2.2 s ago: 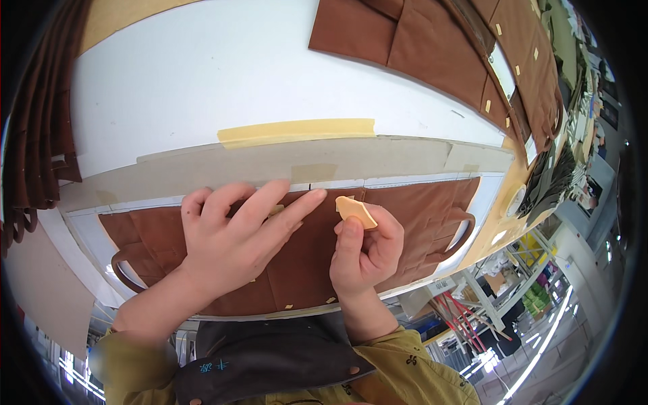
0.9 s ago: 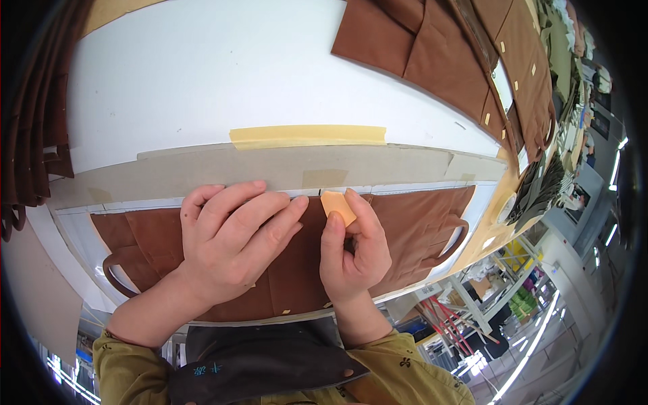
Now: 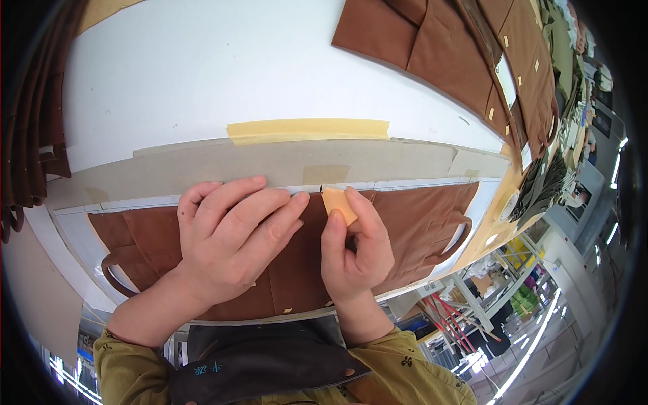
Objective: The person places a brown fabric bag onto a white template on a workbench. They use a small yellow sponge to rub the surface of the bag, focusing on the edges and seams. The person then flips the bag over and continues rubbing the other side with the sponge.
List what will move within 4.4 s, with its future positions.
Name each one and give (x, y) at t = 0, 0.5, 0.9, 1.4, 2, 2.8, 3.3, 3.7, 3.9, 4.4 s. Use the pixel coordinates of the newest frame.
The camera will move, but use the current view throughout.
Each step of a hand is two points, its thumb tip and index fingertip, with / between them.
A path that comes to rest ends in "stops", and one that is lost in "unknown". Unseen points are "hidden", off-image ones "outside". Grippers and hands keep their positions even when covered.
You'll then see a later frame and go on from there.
small yellow-orange chalk-like piece: (338, 205) (344, 206) (390, 220) (396, 272) (359, 302) (349, 300) (349, 300) (355, 300) stops
left hand: (283, 224)/(298, 200) (282, 223)/(297, 199) (277, 213)/(296, 191) (241, 267)/(254, 264) (252, 299)/(258, 289) (250, 302)/(256, 297) (251, 304)/(257, 299) stops
right hand: (327, 212)/(347, 192) (330, 213)/(354, 193) (384, 233)/(403, 208) (391, 281)/(401, 260) (350, 298)/(357, 298) (345, 295)/(355, 300) (349, 294)/(355, 299) (352, 295)/(358, 299) stops

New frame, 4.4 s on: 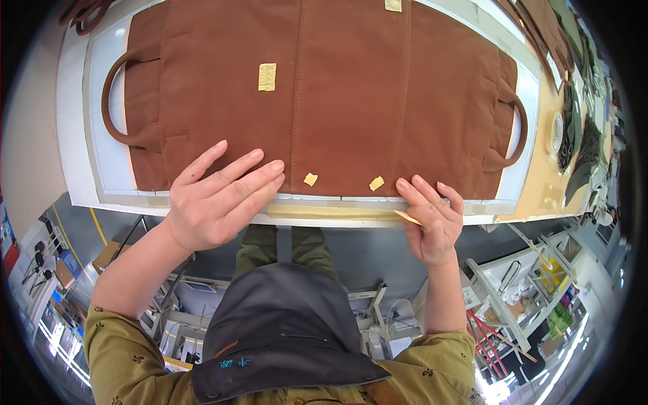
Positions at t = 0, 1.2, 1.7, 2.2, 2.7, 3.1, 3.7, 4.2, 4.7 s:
small yellow-orange chalk-like piece: (408, 218) (397, 215) (404, 218) (408, 216) (410, 217) (403, 217) (396, 219) (402, 220) (352, 218)
left hand: (262, 191)/(273, 181) (260, 187)/(269, 176) (257, 189)/(270, 178) (263, 191)/(272, 183) (264, 192)/(272, 184) (258, 191)/(270, 180) (253, 196)/(280, 182) (248, 195)/(280, 186) (256, 197)/(287, 187)
right hand: (406, 210)/(413, 215) (395, 209)/(408, 216) (403, 210)/(408, 212) (408, 208)/(412, 214) (407, 209)/(413, 215) (403, 211)/(409, 215) (395, 210)/(406, 217) (401, 210)/(409, 215) (346, 223)/(359, 208)

